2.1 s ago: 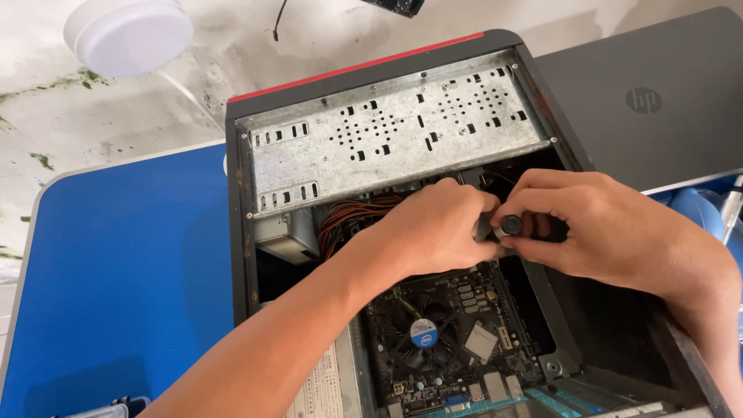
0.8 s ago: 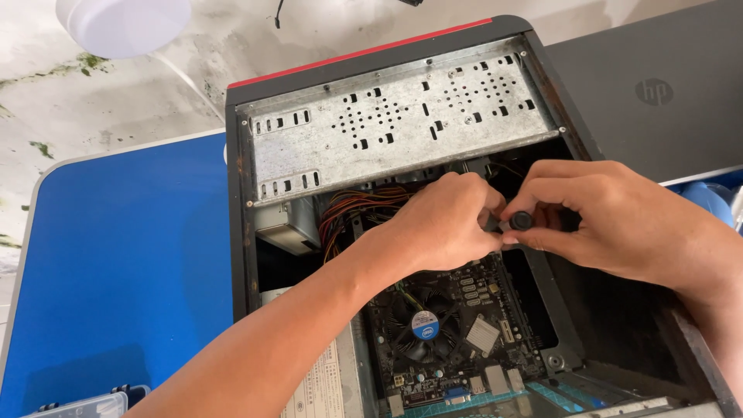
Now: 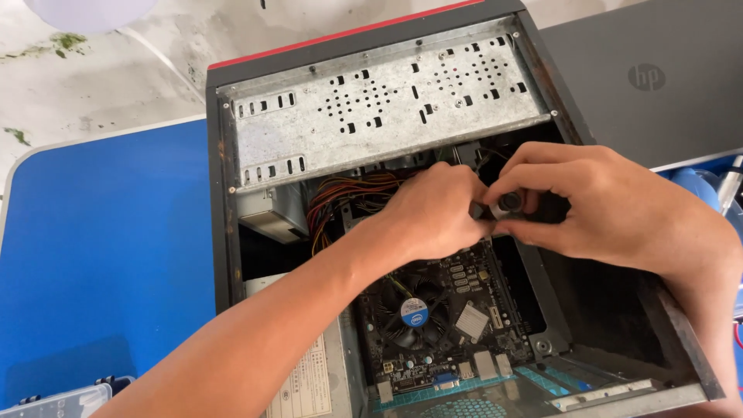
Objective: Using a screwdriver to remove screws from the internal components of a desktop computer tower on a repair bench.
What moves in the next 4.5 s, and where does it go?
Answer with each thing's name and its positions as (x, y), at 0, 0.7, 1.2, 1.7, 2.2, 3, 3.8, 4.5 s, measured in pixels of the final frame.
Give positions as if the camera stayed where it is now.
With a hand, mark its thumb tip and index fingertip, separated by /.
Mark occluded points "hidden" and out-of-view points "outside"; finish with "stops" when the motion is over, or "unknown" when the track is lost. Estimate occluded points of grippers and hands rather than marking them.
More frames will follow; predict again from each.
left hand: (507, 232)/(492, 226) (506, 232)/(467, 228) (496, 237)/(470, 242) (500, 234)/(479, 229) (500, 234)/(474, 238) (476, 243)/(469, 232) (475, 240)/(470, 239) (485, 234)/(480, 241)
right hand: (505, 237)/(491, 208) (504, 238)/(500, 216) (505, 239)/(518, 215) (508, 233)/(497, 225) (503, 235)/(522, 220) (506, 243)/(525, 218) (506, 239)/(538, 223) (510, 228)/(508, 220)

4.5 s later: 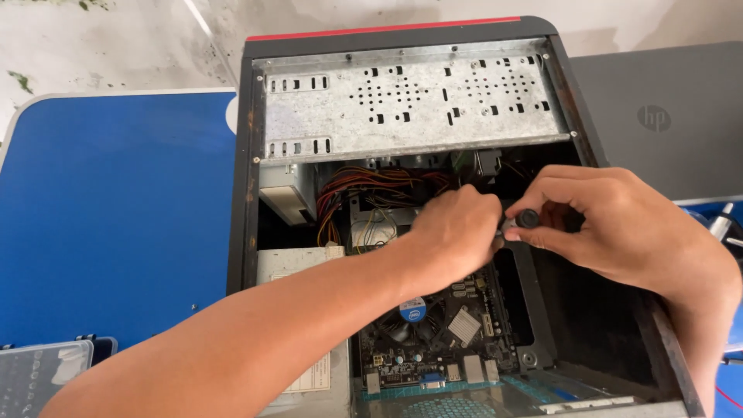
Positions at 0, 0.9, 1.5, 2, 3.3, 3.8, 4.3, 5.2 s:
left hand: (492, 241)/(485, 248) (480, 239)/(483, 248) (504, 248)/(484, 236) (486, 239)/(485, 231) (504, 241)/(482, 222) (481, 242)/(481, 241) (508, 254)/(487, 226) (509, 245)/(485, 233)
right hand: (520, 237)/(519, 229) (511, 247)/(537, 235) (512, 245)/(495, 223) (513, 237)/(501, 213) (511, 230)/(495, 206) (514, 239)/(525, 226) (513, 236)/(503, 218) (514, 245)/(505, 221)

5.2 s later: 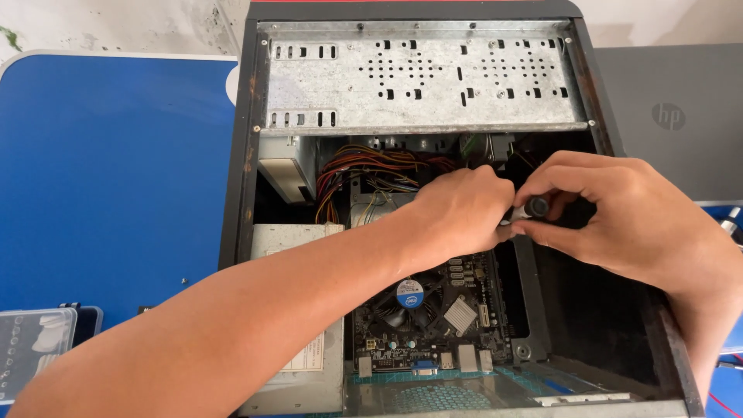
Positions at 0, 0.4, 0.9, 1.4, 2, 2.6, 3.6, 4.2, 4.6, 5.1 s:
black and white precision screwdriver: (521, 211) (521, 222) (521, 227) (516, 212) (521, 227) (516, 218) (525, 212) (523, 205) (570, 189) (597, 156)
left hand: (517, 232)/(493, 219) (500, 235)/(485, 235) (494, 242)/(482, 238) (508, 229)/(490, 230) (511, 240)/(488, 240) (517, 238)/(483, 229) (513, 231)/(496, 230) (504, 222)/(491, 216) (554, 220)/(520, 209) (543, 197)/(532, 188)
right hand: (525, 232)/(517, 207) (521, 245)/(529, 222) (518, 249)/(541, 231) (520, 237)/(504, 202) (521, 248)/(519, 226) (514, 238)/(510, 217) (518, 232)/(535, 215) (514, 223)/(527, 207) (549, 184)/(569, 190) (667, 89)/(661, 122)

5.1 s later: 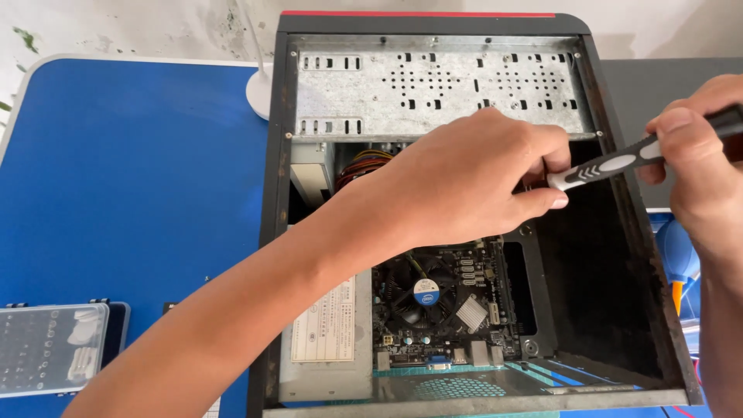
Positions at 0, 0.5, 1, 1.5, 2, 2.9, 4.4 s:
black and white precision screwdriver: (606, 166) (406, 161) (280, 222) (232, 251) (212, 255) (522, 193) (628, 207)
left hand: (559, 203)/(548, 195) (364, 192)/(366, 171) (243, 248)/(261, 214) (183, 336)/(194, 304) (193, 328)/(196, 324) (307, 227)/(319, 209) (504, 236)/(520, 228)
right hand: (668, 106)/(662, 135) (420, 183)/(431, 152) (297, 233)/(267, 207) (231, 266)/(220, 242) (210, 270)/(205, 248) (518, 208)/(524, 180) (643, 181)/(634, 205)

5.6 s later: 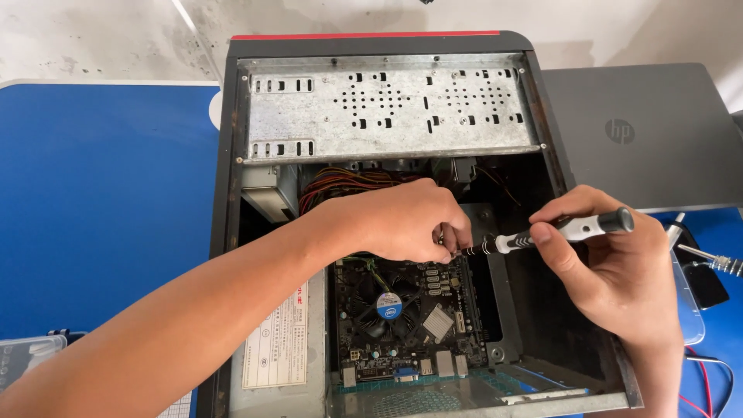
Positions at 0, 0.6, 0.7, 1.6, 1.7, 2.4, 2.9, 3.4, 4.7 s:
black and white precision screwdriver: (534, 237) (524, 244) (526, 246) (518, 271) (519, 280) (511, 304) (510, 325) (505, 335) (498, 340)
left hand: (447, 258)/(463, 253) (453, 272)/(457, 267) (455, 273)/(459, 268) (469, 313)/(462, 308) (474, 320)/(470, 318) (473, 336)/(476, 335) (481, 355)/(487, 360) (479, 353)/(481, 356) (478, 367)/(499, 374)
right hand: (538, 225)/(539, 231) (522, 230)/(529, 241) (521, 230)/(529, 240) (502, 289)/(518, 280) (504, 300)/(520, 294) (509, 320)/(517, 306) (505, 342)/(510, 323) (505, 359)/(500, 328) (506, 365)/(493, 336)

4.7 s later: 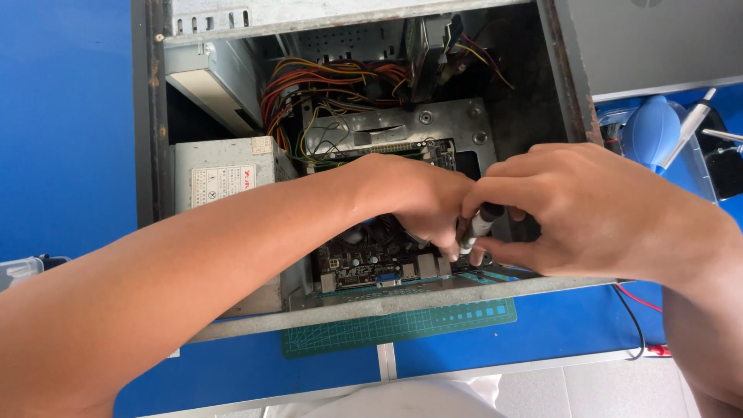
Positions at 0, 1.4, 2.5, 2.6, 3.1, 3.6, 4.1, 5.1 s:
black and white precision screwdriver: (477, 228) (490, 231) (491, 235) (491, 238) (500, 227) (498, 236) (503, 235) (502, 231)
left hand: (456, 258)/(480, 265) (472, 266)/(469, 246) (470, 276)/(478, 253) (478, 279)/(484, 257) (480, 255)/(503, 259) (476, 262)/(474, 248) (481, 267)/(483, 249) (489, 282)/(502, 252)
right hand: (483, 249)/(469, 221) (488, 249)/(475, 222) (482, 254)/(487, 238) (475, 252)/(494, 235) (487, 244)/(483, 236) (495, 254)/(475, 235) (486, 266)/(480, 229) (483, 253)/(494, 239)

